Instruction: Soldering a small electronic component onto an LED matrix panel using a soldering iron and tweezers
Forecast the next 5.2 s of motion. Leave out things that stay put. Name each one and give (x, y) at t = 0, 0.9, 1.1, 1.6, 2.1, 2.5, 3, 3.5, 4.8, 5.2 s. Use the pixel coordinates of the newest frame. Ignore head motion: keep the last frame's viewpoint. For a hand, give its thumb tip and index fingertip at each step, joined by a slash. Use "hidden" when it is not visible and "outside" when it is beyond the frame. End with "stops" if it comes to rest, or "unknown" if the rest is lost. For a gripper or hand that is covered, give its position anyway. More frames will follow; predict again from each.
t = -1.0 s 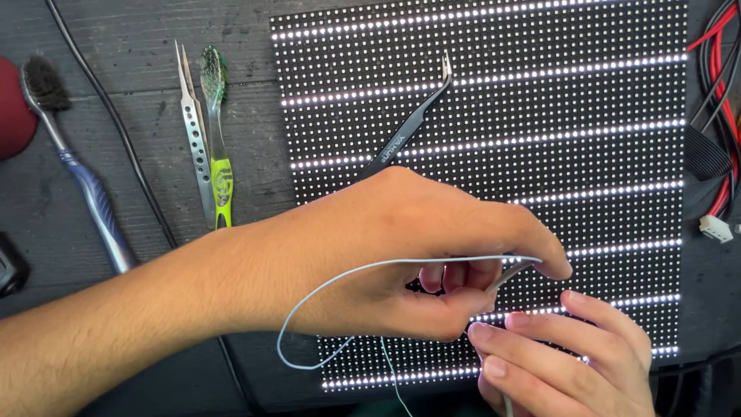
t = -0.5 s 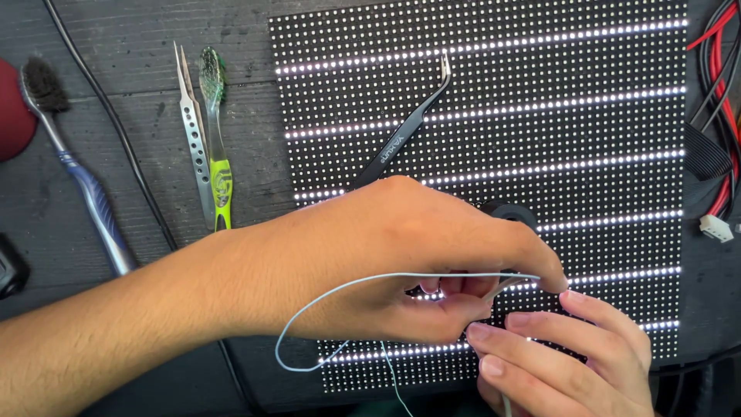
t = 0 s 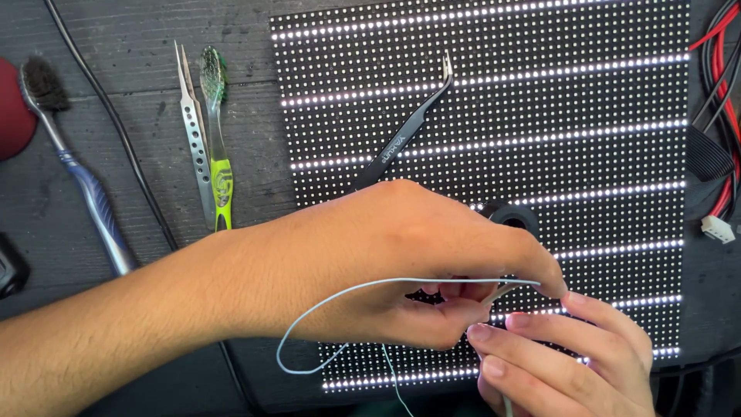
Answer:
thin light-blue wire with grey ribbon strip: (388, 280) (388, 281) (388, 281) (390, 281) (390, 281) (391, 281) (376, 232) (444, 327) outside outside
left hand: (480, 325)/(548, 308) (481, 329)/(552, 309) (479, 328)/(548, 309) (481, 329)/(546, 308) (478, 326)/(544, 309) (479, 331)/(547, 313) (505, 318)/(589, 303) unknown
right hand: (485, 364)/(490, 353) (486, 368)/(488, 352) (483, 365)/(489, 352) (483, 361)/(487, 350) (483, 363)/(487, 352) (485, 363)/(489, 354) (501, 407)/(523, 400) unknown

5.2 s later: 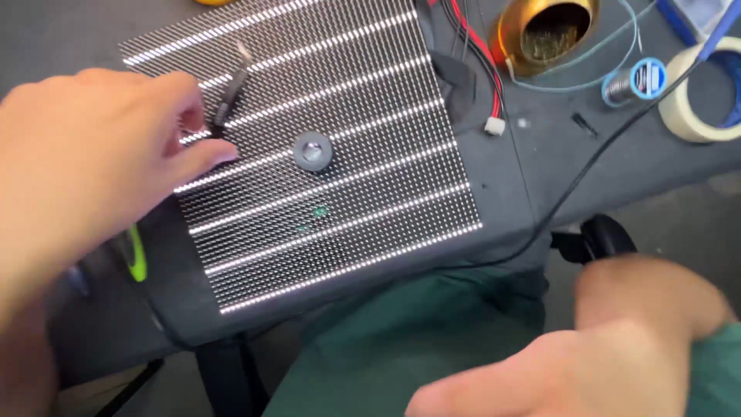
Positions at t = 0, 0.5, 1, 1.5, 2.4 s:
black curved tweezers: (230, 95) (230, 95) (228, 113) (221, 123) (238, 118)
blue soldering iron: (720, 28) hidden hidden hidden outside
left hand: (226, 152)/(176, 139) (208, 151)/(184, 140) (193, 135)/(170, 124) (179, 135)/(171, 118) (237, 120)/(229, 117)
right hand: (500, 395)/(470, 395) (457, 408)/(431, 409) (320, 327)/(324, 293) (412, 294)/(402, 261) outside

